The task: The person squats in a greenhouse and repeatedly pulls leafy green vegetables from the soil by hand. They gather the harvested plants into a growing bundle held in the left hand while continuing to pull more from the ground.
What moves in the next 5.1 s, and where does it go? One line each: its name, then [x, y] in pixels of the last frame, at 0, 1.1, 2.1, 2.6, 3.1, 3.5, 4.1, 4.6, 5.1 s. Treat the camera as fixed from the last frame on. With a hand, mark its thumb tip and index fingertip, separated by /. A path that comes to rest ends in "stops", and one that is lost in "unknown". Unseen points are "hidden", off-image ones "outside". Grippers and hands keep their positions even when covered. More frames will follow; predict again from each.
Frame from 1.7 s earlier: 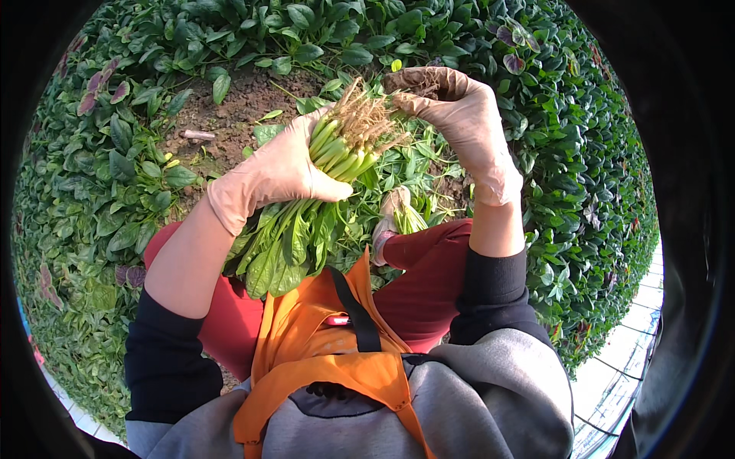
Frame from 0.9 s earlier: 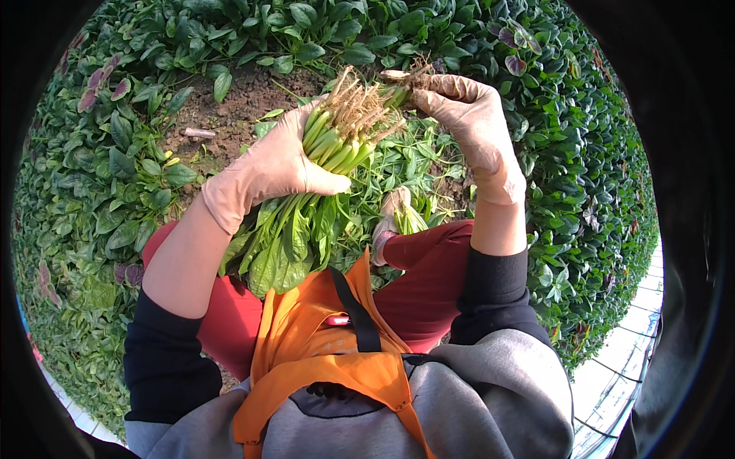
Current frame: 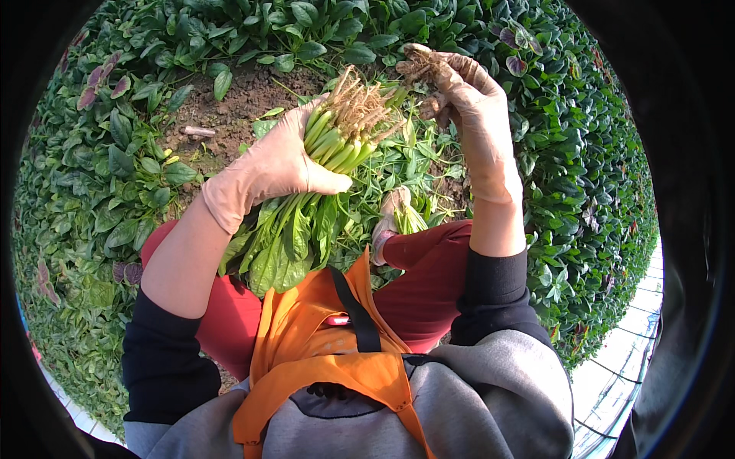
bundle of spinach with roots: [314, 178] [317, 181] [317, 185] [315, 187] [304, 186] [307, 182] [304, 170] [299, 177] [326, 210]
spinach plant: [395, 94] [395, 103] [392, 107] [388, 111] [387, 103] [387, 92] [416, 91] [454, 117] [403, 101]
left hand: [347, 185]/[359, 120] [354, 193]/[351, 118] [349, 193]/[349, 116] [348, 198]/[341, 120] [332, 198]/[348, 125] [336, 191]/[353, 124] [333, 170]/[350, 101] [332, 174]/[347, 113] [359, 216]/[383, 149]
right hand: [429, 70]/[423, 68] [412, 88]/[407, 82] [407, 93]/[398, 84] [403, 94]/[394, 87] [401, 92]/[398, 78] [408, 84]/[406, 66] [468, 49]/[443, 26] [500, 55]/[490, 43] [432, 60]/[417, 41]

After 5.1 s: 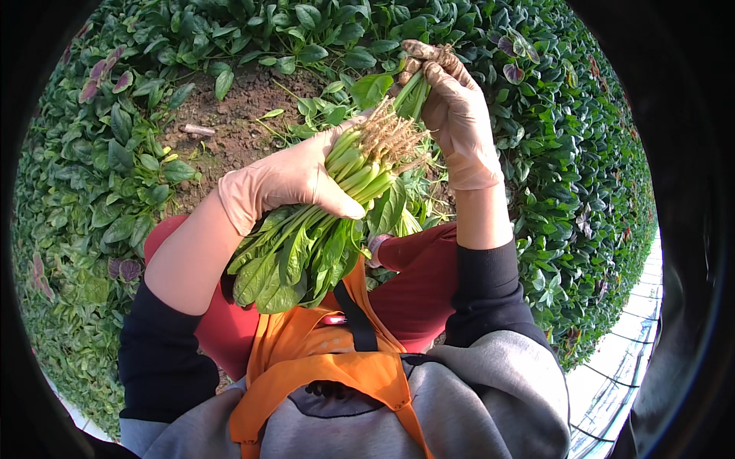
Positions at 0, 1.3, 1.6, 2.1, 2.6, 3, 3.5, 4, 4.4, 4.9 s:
bundle of spinach with roots: [327, 209] [321, 145] [347, 160] [215, 93] [96, 153] [121, 110] [182, 91] [213, 87] stops
small wooden-handled knife: [199, 130] [199, 130] [199, 130] [199, 130] [199, 130] [206, 133] [317, 75] [357, 67] [352, 66] [356, 72]
spinach plant: [404, 106] [358, 124] hidden hidden hidden hidden hidden hidden hidden hidden
left hand: [360, 215]/[384, 152] [338, 142]/[346, 98] [386, 142]/[377, 67] [236, 42]/[202, 14] [82, 134]/[71, 125] [108, 108]/[110, 82] [166, 77]/[166, 52] [197, 71]/[201, 45] [203, 74]/[201, 48] [206, 82]/[218, 59]
right hand: [434, 67]/[420, 48] [359, 89]/[354, 49] [394, 98]/[394, 67] [379, 95]/[373, 89] [200, 147]/[200, 117] [211, 134]/[211, 134] [326, 85]/[326, 94] [358, 78]/[355, 88] [347, 75]/[352, 79] [346, 58]/[348, 54]

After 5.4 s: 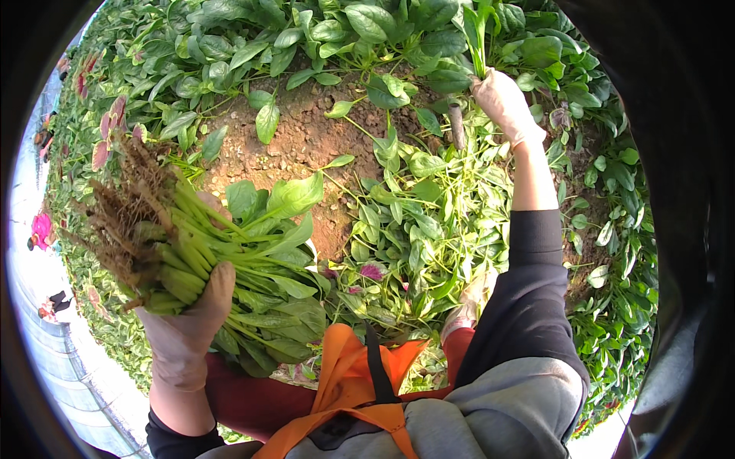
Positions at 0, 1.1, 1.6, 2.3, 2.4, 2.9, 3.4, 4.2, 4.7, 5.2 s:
bundle of spinach with roots: [207, 262] [357, 403] [366, 394] [368, 370] [367, 365] [370, 422] [338, 426] [345, 428] [339, 404] [312, 359]
spinach plant: [478, 44] [544, 359] [530, 331] [521, 312] [519, 304] [540, 382] [398, 418] hidden hidden hidden
spinach plant: hidden hidden hidden hidden hidden hidden hidden hidden [401, 109] [397, 89]
left hand: [215, 255]/[189, 202] [394, 423]/[446, 342] [414, 416]/[446, 316] [426, 394]/[424, 272] [425, 389]/[418, 266] [393, 442]/[457, 349] [374, 433]/[385, 358] outside/[415, 392] [396, 455]/[417, 381] [385, 413]/[381, 336]
right hand: [474, 77]/[484, 84] [688, 309]/[695, 272] [591, 327]/[589, 293] [588, 319]/[597, 292] [581, 309]/[587, 285] [652, 388]/[632, 299] [378, 456]/[429, 396] [598, 336]/[564, 185] [398, 149]/[396, 132] [386, 97]/[391, 95]

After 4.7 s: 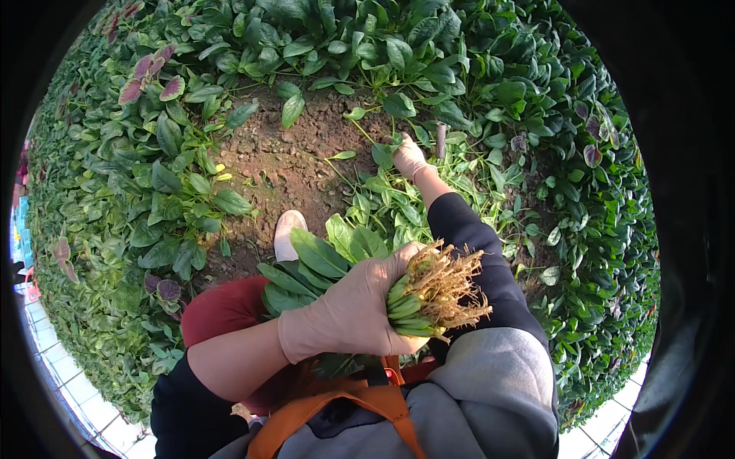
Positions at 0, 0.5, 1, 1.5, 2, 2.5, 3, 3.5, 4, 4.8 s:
bundle of spinach with roots: [379, 296] [356, 258] [364, 313] [382, 319] [392, 308] [390, 306] [386, 303] [392, 301] [410, 284] [393, 273]
spinach plant: [396, 124] [396, 108] [483, 181] [500, 238] [508, 236] [506, 228] [506, 198] [492, 239] hidden hidden
left hand: [431, 341]/[441, 266] [420, 297]/[416, 230] [411, 333]/[426, 242] [411, 333]/[443, 265] [424, 321]/[443, 253] [424, 319]/[437, 248] [425, 308]/[443, 251] [394, 277]/[430, 203] [420, 300]/[414, 195] [409, 308]/[417, 234]
right hand: [388, 155]/[388, 143] [387, 112]/[391, 112] [515, 142]/[499, 167] [539, 271]/[514, 218] [628, 204]/[624, 183] [556, 226]/[549, 208] [537, 209]/[558, 181] [432, 301]/[501, 172] [394, 324]/[490, 168] [429, 134]/[437, 123]

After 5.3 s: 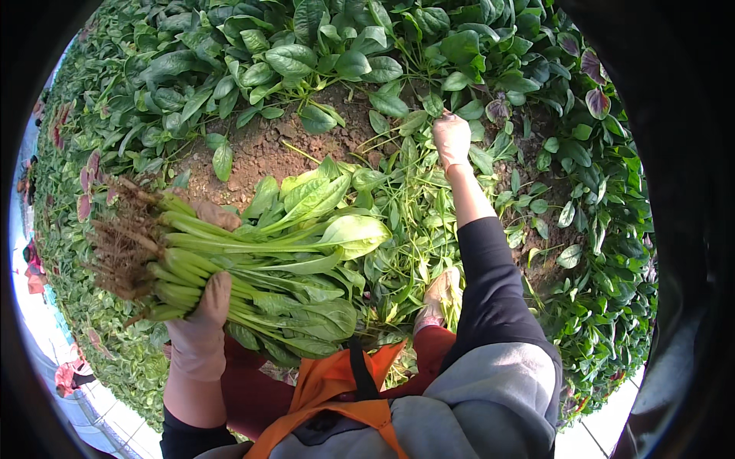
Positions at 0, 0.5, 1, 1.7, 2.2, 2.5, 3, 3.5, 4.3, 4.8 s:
bundle of spinach with roots: [235, 264] [244, 260] [251, 282] [313, 408] [316, 430] [312, 421] [295, 357] [278, 348] [266, 351] [281, 361]
spinach plant: [457, 60] [457, 60] [468, 56] [475, 146] [383, 340] [354, 335] [383, 269] [361, 270] [377, 282] [391, 252]
left hand: [234, 272]/[209, 222] [240, 267]/[230, 227] [248, 289]/[243, 256] [346, 418]/[322, 340] [331, 443]/[357, 368] [334, 435]/[355, 354] [353, 365]/[322, 280] [340, 339]/[295, 279] [329, 337]/[298, 304] [342, 357]/[307, 303]
right hand: [447, 114]/[439, 111] [435, 86]/[434, 80] [431, 69]/[430, 64] [612, 177]/[578, 167] [426, 403]/[381, 380] [413, 419]/[425, 342] [529, 378]/[598, 308] [451, 351]/[452, 283] [540, 257]/[539, 235] [574, 236]/[589, 199]

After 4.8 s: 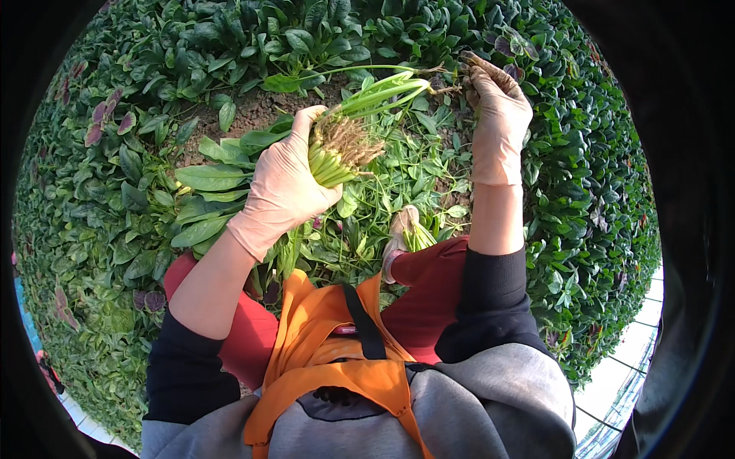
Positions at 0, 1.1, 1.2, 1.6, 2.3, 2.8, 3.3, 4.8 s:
bundle of spinach with roots: [287, 184] [323, 226] [323, 224] [322, 226] [305, 213] [299, 208] [302, 184] [308, 188]
spinach plant: [370, 99] [388, 100] [388, 100] [390, 108] [445, 112] [446, 140] [379, 179] hidden
left hand: [336, 180]/[324, 113] [353, 217]/[367, 157] [356, 216]/[364, 150] [353, 219]/[360, 152] [322, 193]/[340, 144] [320, 182]/[332, 141] [321, 160]/[319, 121] [295, 210]/[313, 172]
right hand: [461, 72]/[465, 60] [409, 80]/[428, 42] [414, 74]/[422, 54] [439, 75]/[438, 58] [490, 57]/[467, 52] [475, 60]/[461, 63] [343, 109]/[331, 87] [380, 79]/[391, 81]

